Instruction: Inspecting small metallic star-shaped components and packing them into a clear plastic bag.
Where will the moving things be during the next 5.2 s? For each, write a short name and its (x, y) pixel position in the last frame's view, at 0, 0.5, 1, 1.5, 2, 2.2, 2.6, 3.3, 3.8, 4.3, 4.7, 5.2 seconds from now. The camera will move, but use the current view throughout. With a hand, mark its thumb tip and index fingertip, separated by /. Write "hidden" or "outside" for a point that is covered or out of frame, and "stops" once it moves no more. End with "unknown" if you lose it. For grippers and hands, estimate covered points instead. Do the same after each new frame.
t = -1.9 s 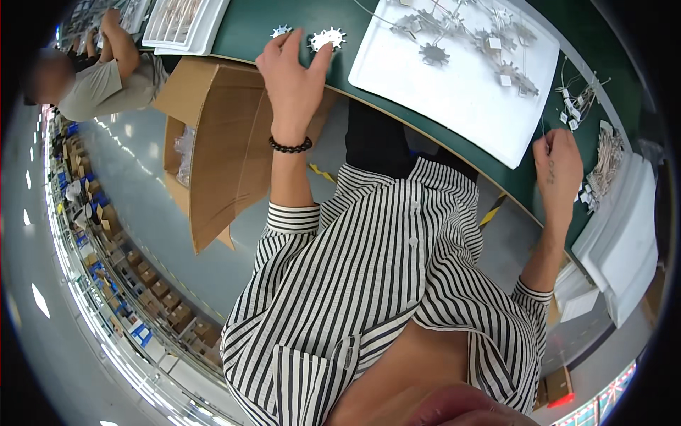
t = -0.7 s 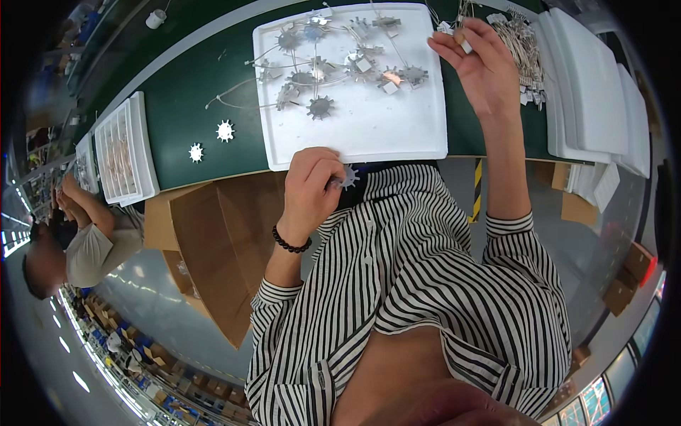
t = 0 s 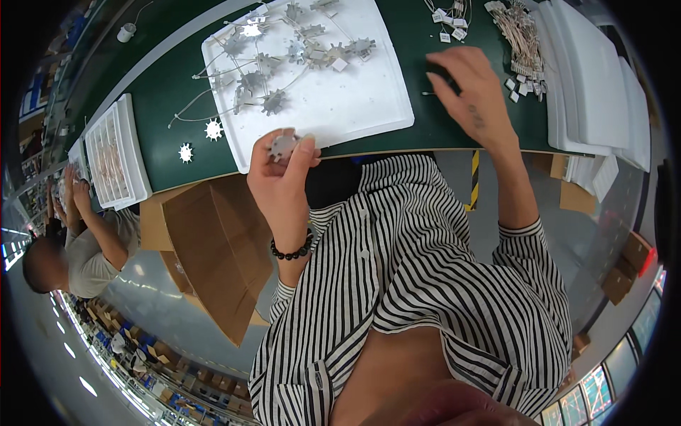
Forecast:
metal star-shaped plate: (282, 146) (309, 124) (319, 113) (309, 103) (291, 109) (287, 113) (308, 117) (302, 76) (302, 76) (302, 76) hidden hidden
metal star-shaped plate: (186, 152) (186, 152) (186, 152) (186, 152) (186, 152) (186, 152) (186, 152) (186, 152) (179, 167) (185, 168) (252, 100) (240, 111)
thin wire with white connector: (430, 94) (427, 91) (416, 77) (314, 109) (304, 123) (303, 123) (319, 118) (326, 85) (330, 68) (330, 68) hidden hidden
thin wire with white connector: hidden hidden hidden hidden hidden hidden hidden hidden hidden outside (276, 98) (264, 119)
left hand: (305, 145)/(291, 137) (311, 135)/(307, 111) (322, 127)/(312, 100) (316, 126)/(296, 101) (294, 133)/(275, 111) (293, 136)/(277, 115) (287, 138)/(280, 117) (191, 146)/(176, 142) (183, 164)/(172, 163) (182, 169)/(174, 162) (249, 115)/(230, 99) (246, 128)/(224, 113)
right hand: (448, 74)/(443, 57) (437, 94)/(431, 87) (422, 77)/(419, 72) (320, 120)/(313, 110) (298, 127)/(289, 113) (295, 124)/(285, 111) (296, 111)/(282, 93) (330, 45)/(323, 7) outside outside (292, 100)/(287, 98) (278, 117)/(280, 118)

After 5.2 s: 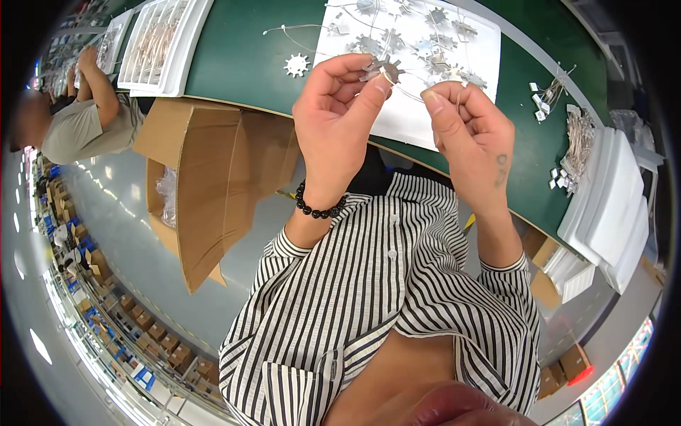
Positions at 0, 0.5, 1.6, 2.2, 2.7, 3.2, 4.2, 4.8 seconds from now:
metal star-shaped plate: (383, 70) (350, 69) hidden hidden hidden hidden hidden hidden
metal star-shaped plate: (297, 65) (297, 65) (297, 65) (297, 65) (297, 65) (296, 62) (322, 73) (318, 84)
thin wire with white connector: (410, 94) (396, 65) (448, 49) (414, 67) hidden hidden hidden hidden
thin wire with white connector: hidden hidden hidden hidden (440, 65) (399, 51) (325, 84) (317, 94)
left hand: (383, 88)/(368, 61) (353, 83)/(338, 62) (390, 44)/(392, 22) (404, 69)/(405, 59) (290, 72)/(276, 61) (303, 72)/(292, 54) (319, 94)/(312, 64) (312, 104)/(311, 79)
right hand: (428, 102)/(423, 103) (399, 69)/(387, 65) (511, 80)/(494, 67) (425, 110)/(422, 101) (436, 71)/(432, 59) (393, 67)/(382, 71) (338, 95)/(341, 100) (333, 98)/(336, 100)

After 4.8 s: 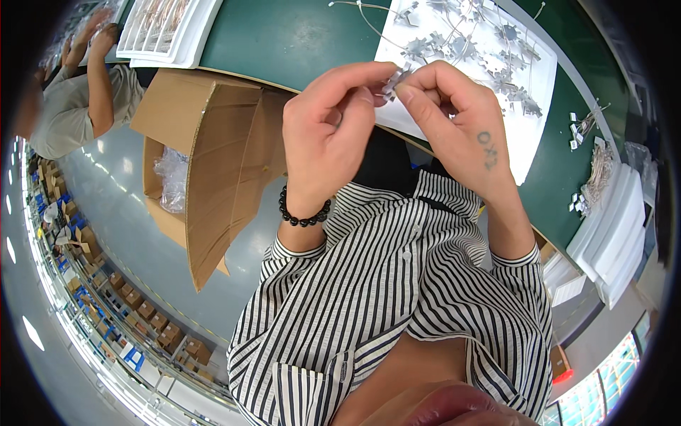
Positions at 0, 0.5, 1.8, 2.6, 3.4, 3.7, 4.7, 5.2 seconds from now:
metal star-shaped plate: (394, 83) (414, 111) hidden hidden hidden hidden hidden hidden
thin wire with white connector: (390, 95) (421, 117) hidden hidden hidden hidden hidden hidden
large cardboard box: (204, 165) (204, 165) (204, 165) (228, 176) (235, 175) (233, 169) (229, 171) (228, 166)
clear plastic bag of metal stars: hidden hidden (146, 215) (146, 215) (146, 215) (146, 215) (158, 163) (144, 163)
left hand: (383, 105)/(391, 76) (398, 116)/(395, 96) (166, 189)/(168, 191) (254, 164)/(230, 158) (240, 151)/(239, 150) (218, 165)/(215, 173) (189, 182)/(194, 171) (188, 165)/(199, 157)
right hand: (408, 102)/(409, 105) (413, 120)/(417, 92) (420, 95)/(414, 75) (275, 169)/(264, 164) (258, 114)/(251, 83) (261, 109)/(254, 80) (268, 108)/(258, 100) (272, 109)/(268, 112)

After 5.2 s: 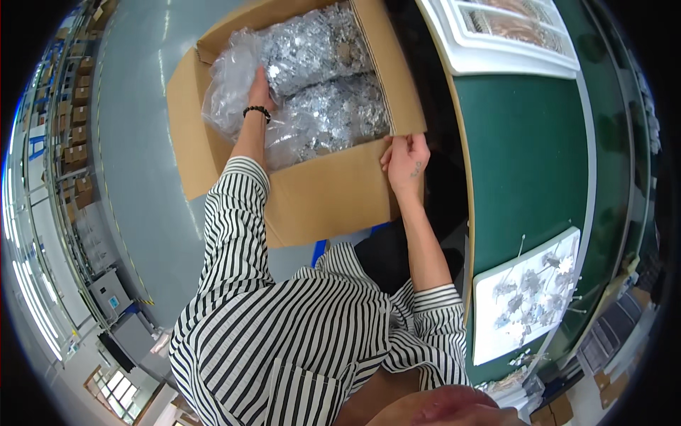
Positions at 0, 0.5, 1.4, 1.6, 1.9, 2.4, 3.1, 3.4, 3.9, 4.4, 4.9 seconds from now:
white foam tray of wired stars: (526, 295) (526, 295) (526, 295) (526, 295) (526, 295) (526, 295) (510, 298) (531, 317) (524, 318) stops
large cardboard box: (303, 117) (294, 100) (291, 106) (289, 109) (316, 125) (305, 110) stops
clear plastic bag of metal stars: (303, 53) (300, 31) hidden outside (320, 246) (391, 282) (324, 152) (505, 183) hidden (299, 58) (359, 30)
left hand: (263, 61)/(276, 66) (269, 58)/(268, 72) (319, 77)/(291, 90) (280, 79)/(273, 86) (252, 82)/(245, 88) (268, 84)/(249, 91) (226, 96)/(227, 91) (267, 85)/(253, 107) (261, 70)/(250, 97) (267, 63)/(253, 89) (254, 72)/(239, 95)
right hand: (403, 140)/(397, 138) (396, 137)/(394, 143) (397, 135)/(393, 129) (399, 144)/(396, 137) (395, 196)/(389, 185) (470, 338)/(484, 333) (472, 363)/(486, 359) (508, 339)/(521, 330) (443, 301)/(446, 287) (385, 276)/(387, 270) (375, 281)/(378, 273)

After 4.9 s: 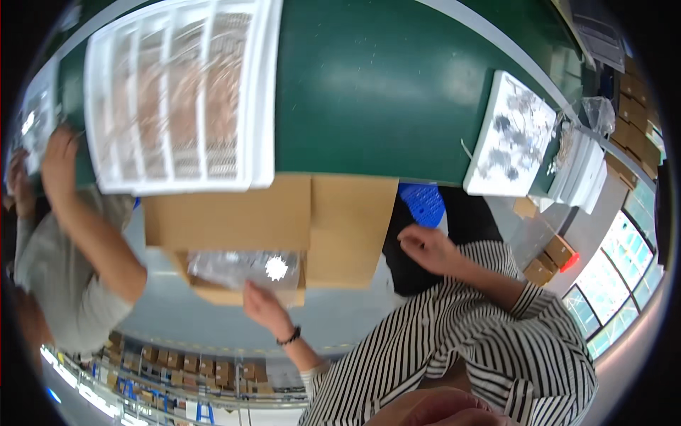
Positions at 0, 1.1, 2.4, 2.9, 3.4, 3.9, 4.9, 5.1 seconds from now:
clear plastic bag of metal stars: (247, 269) (537, 176) (537, 101) (554, 53) (569, 84) (557, 74) (563, 95) (560, 109)
left hand: (247, 287)/(259, 293) (548, 376)/(499, 399) (594, 109)/(539, 80) (582, 122)/(545, 125) (591, 111)/(569, 129) (583, 76)/(561, 82) (594, 99)/(559, 108) (587, 71)/(555, 80)
right hand: (405, 247)/(401, 241) (503, 163)/(436, 129) (543, 8)/(506, 40) (551, 38)/(513, 48) (568, 65)/(540, 81) (566, 83)/(547, 91) (576, 63)/(555, 90) (579, 75)/(555, 96)

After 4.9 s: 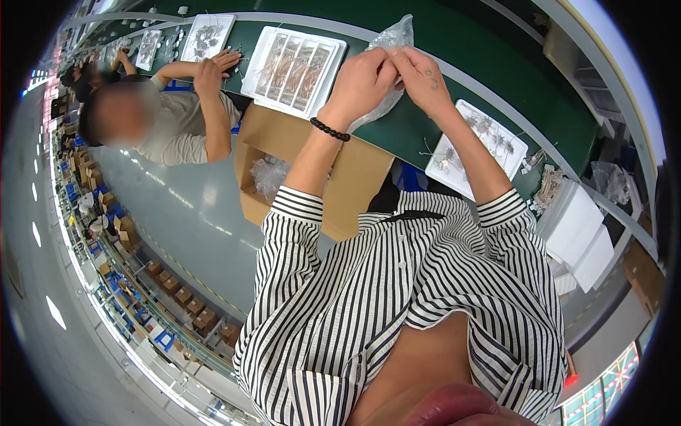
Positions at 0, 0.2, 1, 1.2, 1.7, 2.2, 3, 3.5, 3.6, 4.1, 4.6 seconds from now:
clear plastic bag of metal stars: (383, 69) (387, 75) (376, 73) (369, 75) (386, 80) (408, 91) (396, 69) (388, 72) (386, 71) (377, 67) (365, 75)
left hand: (392, 66)/(382, 74) (382, 58)/(374, 65) (326, 71)/(317, 73) (302, 69)/(298, 68) (342, 104)/(372, 121) (359, 94)/(382, 84) (362, 64)/(374, 63) (363, 74)/(364, 69) (362, 70)/(362, 66) (371, 78)/(364, 66) (359, 92)/(349, 76)
right hand: (395, 59)/(398, 73) (398, 62)/(403, 76) (425, 69)/(437, 83) (429, 73)/(441, 86) (454, 83)/(461, 95) (418, 48)/(408, 46) (419, 31)/(409, 30) (397, 45)/(400, 42) (393, 43)/(401, 41) (391, 42)/(393, 29) (376, 50)/(381, 35)

